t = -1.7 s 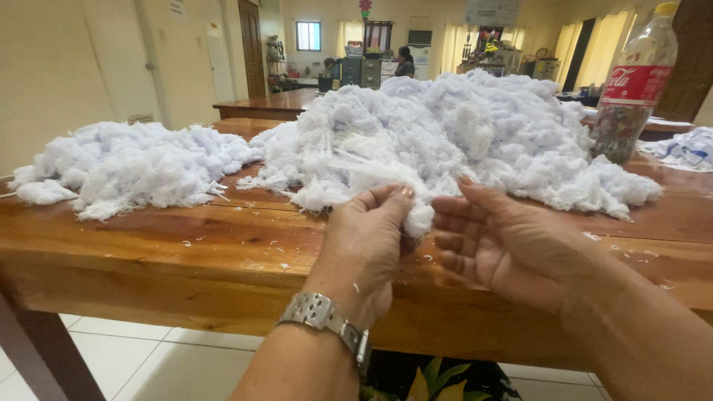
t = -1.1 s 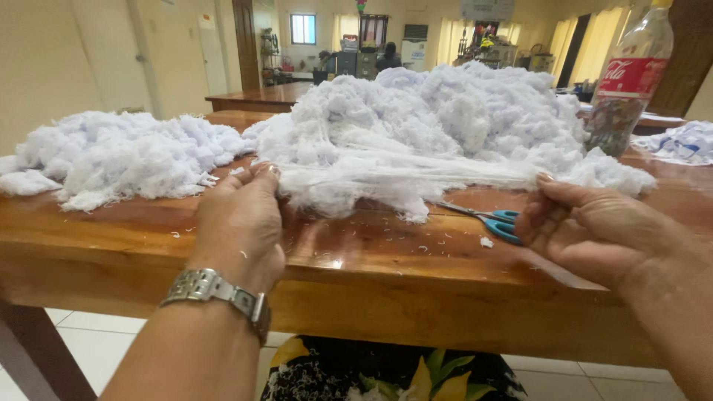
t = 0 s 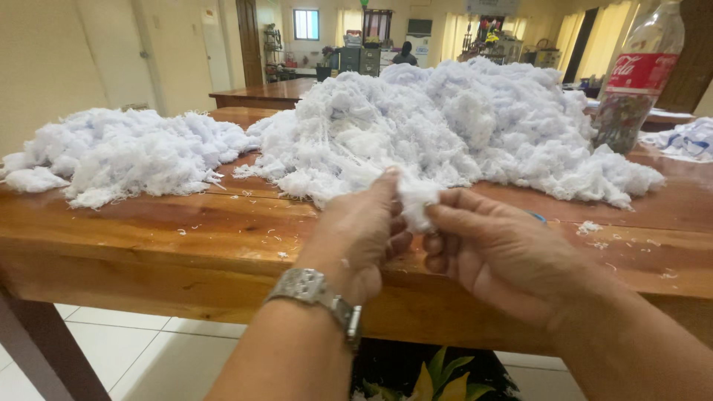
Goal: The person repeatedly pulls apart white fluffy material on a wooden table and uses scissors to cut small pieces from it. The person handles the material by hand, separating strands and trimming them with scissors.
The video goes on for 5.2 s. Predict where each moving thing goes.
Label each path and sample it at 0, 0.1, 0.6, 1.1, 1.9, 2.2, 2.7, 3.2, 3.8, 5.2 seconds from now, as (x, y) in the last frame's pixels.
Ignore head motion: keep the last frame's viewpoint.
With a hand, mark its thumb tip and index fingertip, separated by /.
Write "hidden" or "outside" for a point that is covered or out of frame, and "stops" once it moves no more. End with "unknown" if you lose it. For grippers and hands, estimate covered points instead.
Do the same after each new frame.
clump of white fluffy fibers: (414, 203) (408, 211) (384, 182) (393, 216) (384, 192) (404, 232) (404, 214) (372, 189) (392, 233) (410, 227)
left hand: (391, 176)/(404, 199) (407, 177)/(411, 188) (304, 170)/(312, 163) (357, 186)/(372, 195) (265, 185)/(275, 192) (378, 173)/(390, 190) (387, 172)/(403, 199) (243, 173)/(259, 183) (385, 190)/(390, 210) (382, 177)/(390, 191)
right hand: (440, 205)/(434, 209) (428, 206)/(414, 214) (481, 173)/(476, 182) (431, 228)/(408, 223) (515, 179)/(500, 187) (429, 223)/(396, 229) (413, 169)/(393, 179) (579, 187)/(568, 175) (436, 167)/(414, 203) (437, 169)/(433, 196)

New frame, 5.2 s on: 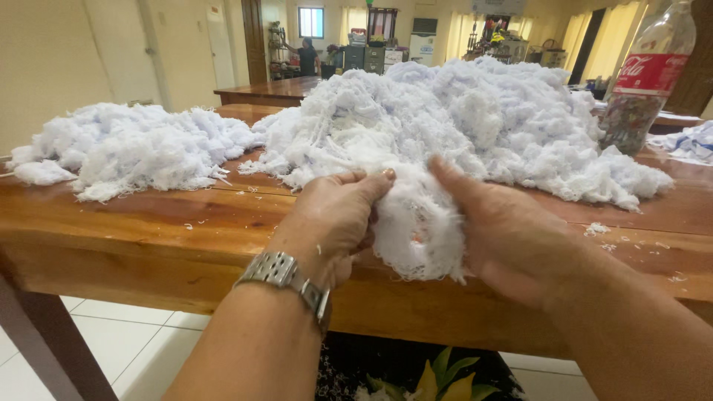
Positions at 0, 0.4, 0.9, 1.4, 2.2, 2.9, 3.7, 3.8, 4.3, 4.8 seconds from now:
teal-handled scissors: (509, 217) (509, 217) (509, 217) (509, 217) (509, 217) (509, 217) (490, 225) (492, 225) (514, 216) (374, 198)
clump of white fluffy fibers: (417, 225) (395, 202) (423, 227) (404, 227) (381, 200) (352, 223) (322, 221) (325, 222) (335, 234) (305, 229)
left hand: (390, 174)/(397, 188) (315, 169)/(321, 184) (424, 194)/(428, 213) (375, 157)/(380, 176) (262, 169)/(276, 181) (341, 202)/(317, 214) (295, 171)/(304, 183) (295, 169)/(318, 174) (337, 172)/(340, 189) (274, 115)/(310, 141)
right hand: (445, 167)/(440, 195) (497, 165)/(484, 174) (437, 163)/(415, 199) (426, 192)/(410, 197) (522, 179)/(506, 188) (492, 199)/(482, 196) (494, 234)/(516, 258) (498, 236)/(523, 265) (511, 224)/(531, 249) (399, 168)/(394, 235)

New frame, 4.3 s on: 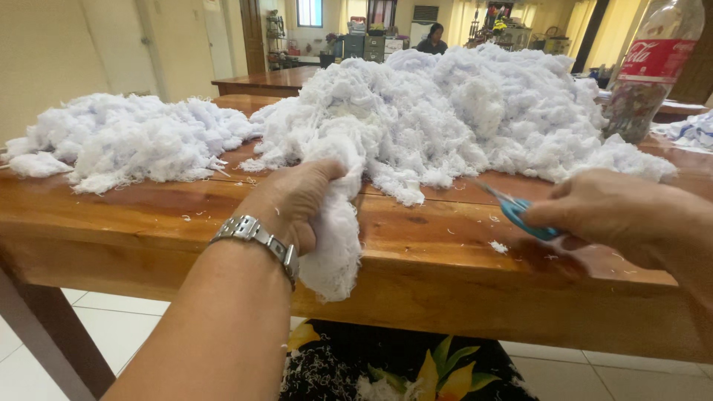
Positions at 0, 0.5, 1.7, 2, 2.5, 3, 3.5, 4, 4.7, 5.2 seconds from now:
teal-handled scissors: (515, 209) (377, 191) (363, 217) (368, 202) (352, 196) (344, 214) (355, 234) (312, 211) (297, 213) (344, 199)
clump of white fluffy fibers: (334, 228) (304, 223) (302, 225) (289, 210) (324, 230) (318, 255) (295, 261) (296, 260) (281, 266) (262, 265)
left hand: (336, 166)/(339, 183) (271, 108)/(309, 134) (313, 127)/(330, 139) (283, 120)/(296, 134) (325, 156)/(343, 153) (311, 179)/(330, 184) (288, 189)/(302, 187) (285, 150)/(308, 165) (286, 174)/(305, 194) (259, 162)/(295, 173)
right hand: (512, 217)/(531, 242) (398, 161)/(394, 229) (354, 181)/(364, 235) (397, 175)/(381, 250) (382, 161)/(378, 235) (383, 171)/(375, 251) (394, 209)/(381, 278) (350, 170)/(321, 246) (352, 169)/(343, 246) (400, 160)/(392, 245)

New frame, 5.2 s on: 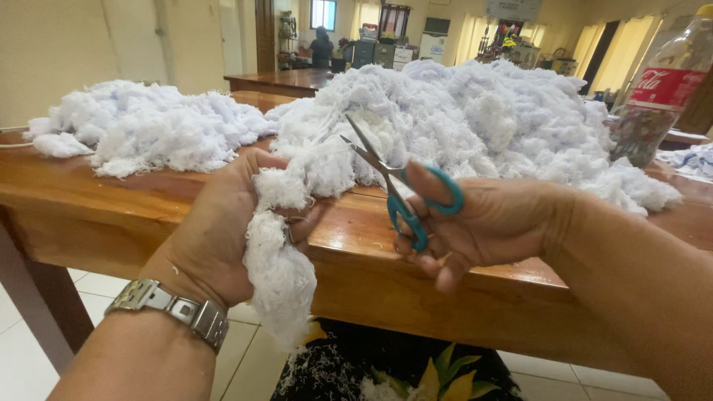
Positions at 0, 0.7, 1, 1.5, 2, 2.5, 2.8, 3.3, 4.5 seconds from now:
teal-handled scissors: (401, 187) (348, 177) hidden (522, 209) (537, 226) stops
clump of white fluffy fibers: (277, 256) (296, 252) (300, 266) (389, 231) (410, 216) (406, 194) (415, 210) (448, 177) (389, 204)
left hand: (283, 156)/(316, 169) (276, 144)/(294, 169) (295, 146)/(296, 182) (379, 155)/(393, 161) (422, 161)/(412, 156) (351, 143)/(363, 153) (413, 165)/(414, 164) (286, 130)/(290, 135) (305, 146)/(303, 148)
right hand: (424, 163)/(406, 245) (392, 149)/(331, 229) (406, 146)/(398, 208) (516, 219)/(537, 226) (461, 164)/(449, 179) (533, 159)/(523, 157) (421, 156)/(410, 157) (545, 148)/(529, 149) (501, 168)/(482, 175)

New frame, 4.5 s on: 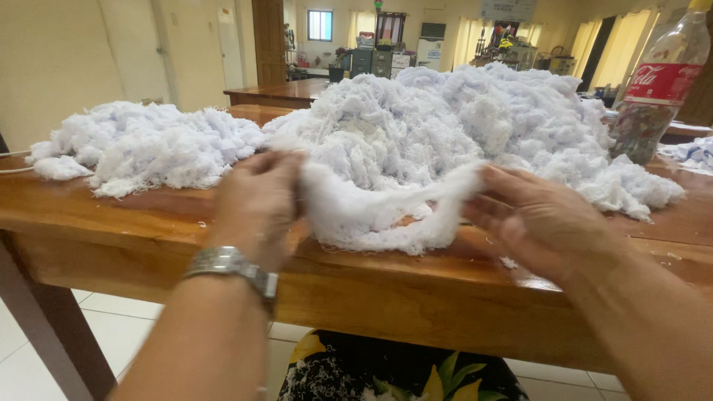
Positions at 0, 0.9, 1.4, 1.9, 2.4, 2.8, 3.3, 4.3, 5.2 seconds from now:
clump of white fluffy fibers: (384, 212) (398, 207) (408, 213) (446, 215) (402, 209) (400, 224) (420, 210) (411, 196) (407, 208)
left hand: (297, 158)/(296, 160) (240, 156)/(246, 158) (374, 162)/(371, 163) (446, 182)/(422, 163) (295, 148)/(298, 153) (393, 176)/(394, 180) (316, 168)/(312, 176) (302, 162)/(298, 170) (365, 147)/(362, 154)
right hand: (494, 171)/(477, 178) (547, 177)/(537, 173) (451, 173)/(438, 179) (468, 161)/(458, 166) (531, 170)/(526, 172) (415, 207)/(411, 201) (510, 176)/(506, 177) (555, 181)/(547, 182) (448, 198)/(457, 196)

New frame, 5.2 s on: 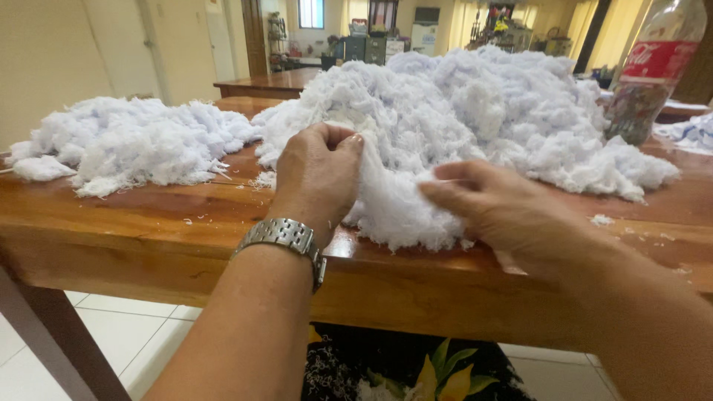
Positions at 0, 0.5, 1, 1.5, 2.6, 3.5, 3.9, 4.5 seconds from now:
clump of white fluffy fibers: (401, 204) (434, 193) (431, 199) (411, 212) (396, 202) (422, 198) (402, 211) (394, 191)
left hand: (358, 144)/(355, 150) (289, 152)/(291, 149) (367, 158)/(360, 163) (385, 185)/(375, 172) (344, 165)/(346, 170) (331, 161)/(323, 171) (362, 187)/(344, 169) (319, 160)/(313, 165)
right hand: (442, 193)/(452, 190) (519, 162)/(500, 163) (513, 170)/(498, 171) (442, 228)/(445, 208) (450, 203)/(445, 212) (553, 174)/(540, 173) (457, 206)/(465, 204) (538, 172)/(534, 169)

